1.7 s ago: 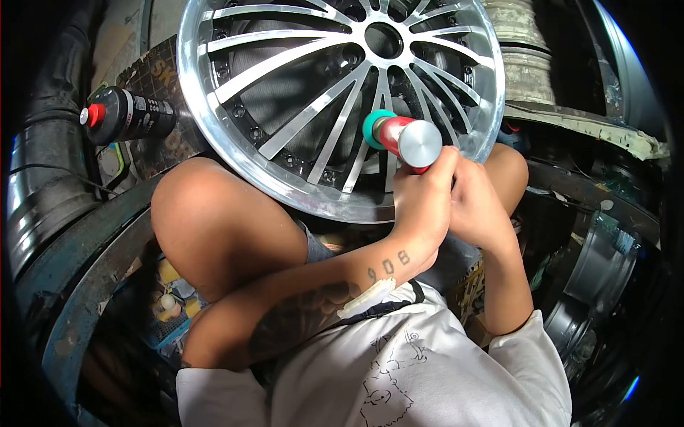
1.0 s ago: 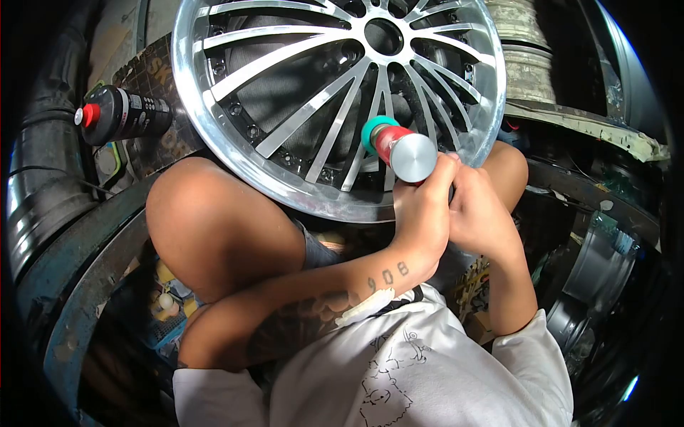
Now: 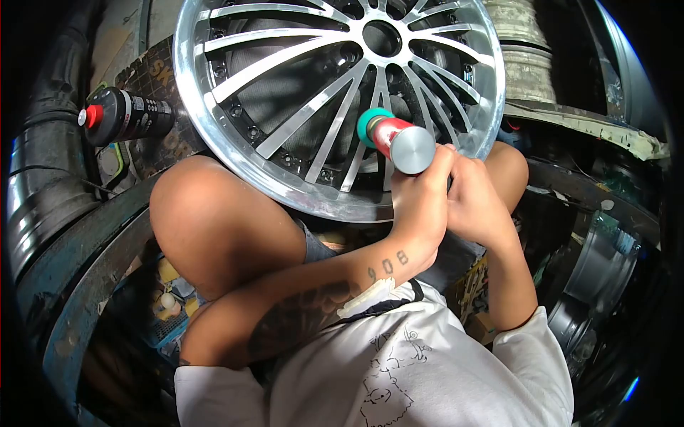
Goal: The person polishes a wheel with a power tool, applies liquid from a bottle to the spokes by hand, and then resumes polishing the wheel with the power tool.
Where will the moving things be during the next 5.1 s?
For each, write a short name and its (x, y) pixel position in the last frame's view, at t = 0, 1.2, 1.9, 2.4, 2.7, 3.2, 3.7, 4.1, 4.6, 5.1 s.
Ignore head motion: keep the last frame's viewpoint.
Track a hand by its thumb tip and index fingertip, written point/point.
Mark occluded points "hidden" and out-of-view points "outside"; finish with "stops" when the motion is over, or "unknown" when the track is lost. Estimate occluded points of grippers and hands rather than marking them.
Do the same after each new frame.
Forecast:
red and silver power polisher with green pad: (397, 140) (394, 143) (395, 152) (396, 139) (396, 148) (397, 141) (410, 109) (396, 160) (400, 138) (404, 127)
left hand: (393, 203)/(404, 164) (395, 203)/(416, 165) (395, 202)/(421, 167) (391, 208)/(422, 174) (396, 207)/(428, 171) (390, 204)/(428, 164) (449, 129)/(453, 136) (450, 152)/(452, 156) (449, 129)/(451, 141) (459, 139)/(458, 146)
right hand: (415, 190)/(415, 160) (414, 194)/(414, 168) (414, 195)/(413, 160) (414, 192)/(412, 160) (416, 195)/(415, 165) (418, 195)/(418, 164) (422, 163)/(432, 149) (417, 204)/(412, 169) (419, 186)/(424, 164) (419, 180)/(424, 162)

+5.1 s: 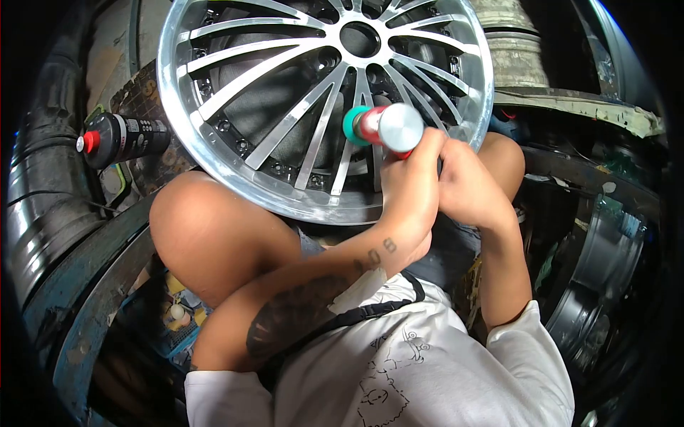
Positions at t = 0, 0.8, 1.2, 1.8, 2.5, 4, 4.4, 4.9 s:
red and silver power polisher with green pad: (386, 127) (381, 138) (379, 159) (392, 108) (382, 159) (378, 169) (377, 167) (381, 162)
left hand: (440, 133)/(442, 140) (436, 140)/(438, 143) (437, 153)/(442, 157) (438, 120)/(442, 135) (388, 215)/(407, 177) (383, 214)/(405, 192) (378, 211)/(408, 182) (381, 215)/(414, 180)
right hand: (405, 179)/(411, 159) (404, 187)/(414, 167) (402, 202)/(402, 173) (406, 160)/(413, 143) (411, 208)/(408, 178) (405, 209)/(395, 176) (405, 208)/(397, 172) (407, 204)/(401, 171)

